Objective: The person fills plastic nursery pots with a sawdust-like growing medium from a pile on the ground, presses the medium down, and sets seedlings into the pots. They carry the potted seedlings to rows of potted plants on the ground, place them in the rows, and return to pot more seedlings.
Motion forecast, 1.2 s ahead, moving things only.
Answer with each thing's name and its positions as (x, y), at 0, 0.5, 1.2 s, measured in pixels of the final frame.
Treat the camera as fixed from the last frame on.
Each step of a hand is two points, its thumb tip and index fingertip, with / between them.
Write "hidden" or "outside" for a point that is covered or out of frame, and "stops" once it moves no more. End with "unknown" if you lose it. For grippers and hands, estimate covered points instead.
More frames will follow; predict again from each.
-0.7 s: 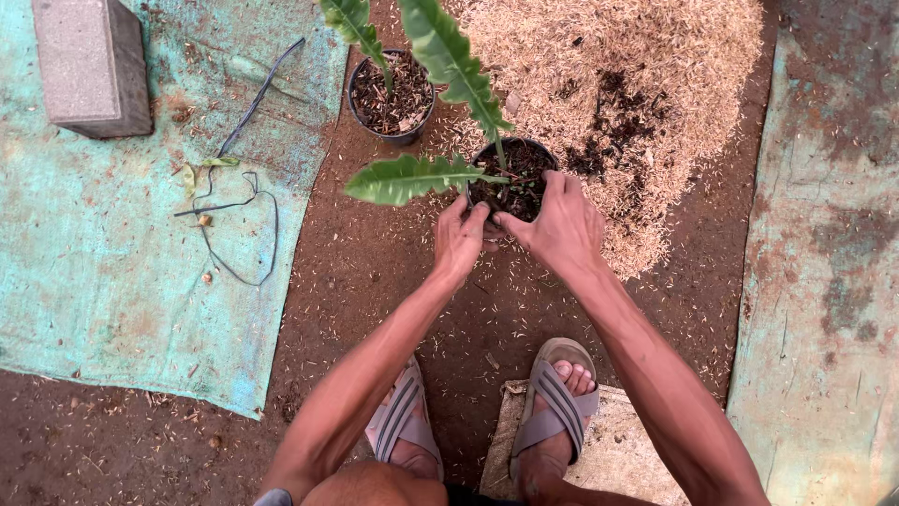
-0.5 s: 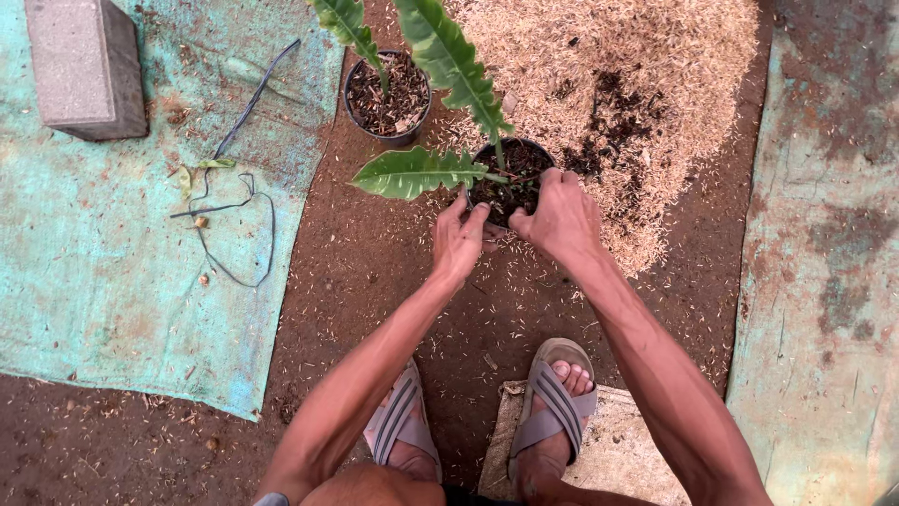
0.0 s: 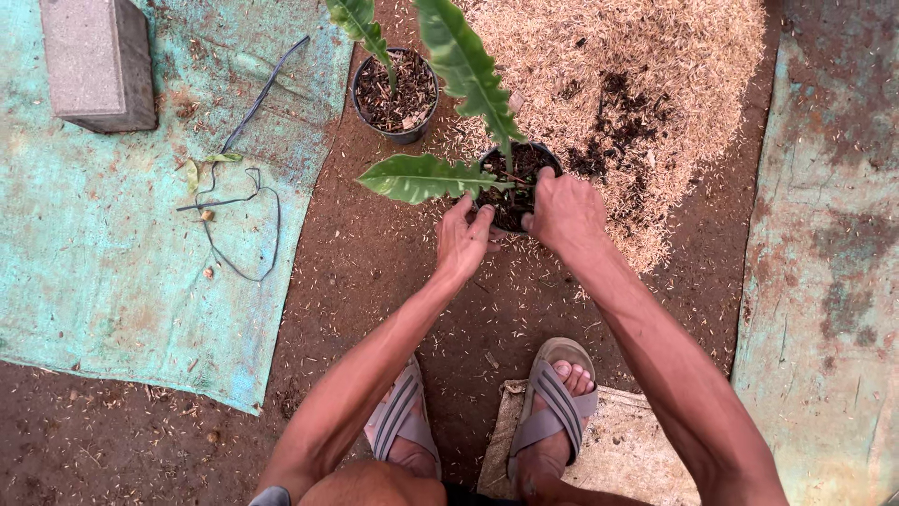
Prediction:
left hand: (492, 197)/(480, 176) (492, 193)/(474, 159) (458, 159)/(445, 131)
right hand: (529, 217)/(554, 193) (586, 164)/(609, 117) (603, 148)/(594, 147)

